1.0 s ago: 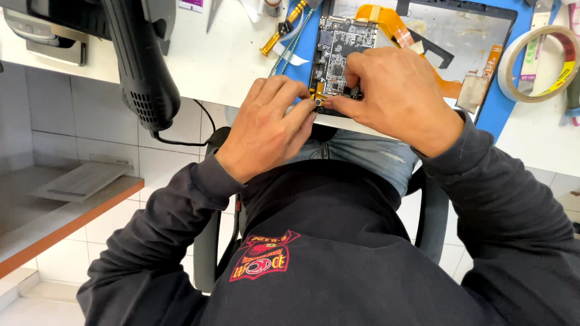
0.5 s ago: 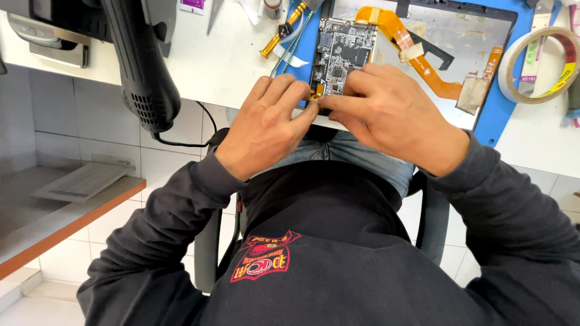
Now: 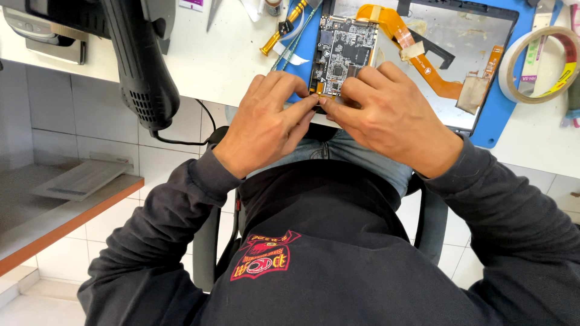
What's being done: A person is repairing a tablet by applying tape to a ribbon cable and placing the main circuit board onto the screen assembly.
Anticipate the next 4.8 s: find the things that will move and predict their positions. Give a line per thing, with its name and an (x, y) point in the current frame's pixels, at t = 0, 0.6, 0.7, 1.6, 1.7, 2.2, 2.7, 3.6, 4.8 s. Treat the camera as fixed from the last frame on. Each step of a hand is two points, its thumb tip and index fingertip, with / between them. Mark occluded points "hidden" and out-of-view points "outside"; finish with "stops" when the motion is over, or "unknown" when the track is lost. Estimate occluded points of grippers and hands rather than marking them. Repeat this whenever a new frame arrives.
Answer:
left hand: (310, 108)/(313, 100) (306, 105)/(303, 110) (305, 104)/(299, 112) (296, 111)/(307, 104) (307, 110)/(307, 106) (309, 105)/(301, 110) (312, 106)/(302, 110) (296, 98)/(297, 107) (298, 76)/(292, 80)
right hand: (323, 107)/(329, 104) (340, 109)/(347, 94) (341, 108)/(346, 93) (336, 106)/(342, 94) (336, 104)/(343, 93) (334, 109)/(340, 95) (334, 108)/(338, 93) (336, 106)/(339, 89) (327, 58)/(327, 48)

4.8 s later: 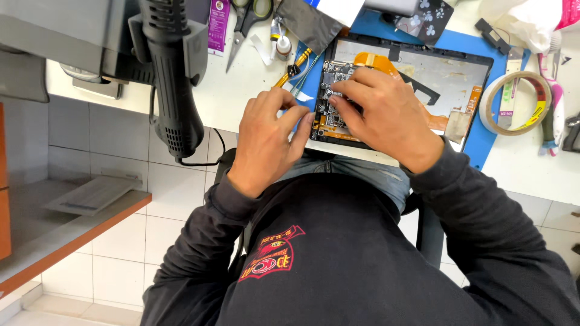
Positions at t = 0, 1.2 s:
left hand: (309, 114)/(304, 116) (293, 97)/(288, 98)
right hand: (334, 97)/(333, 89) (311, 78)/(313, 84)

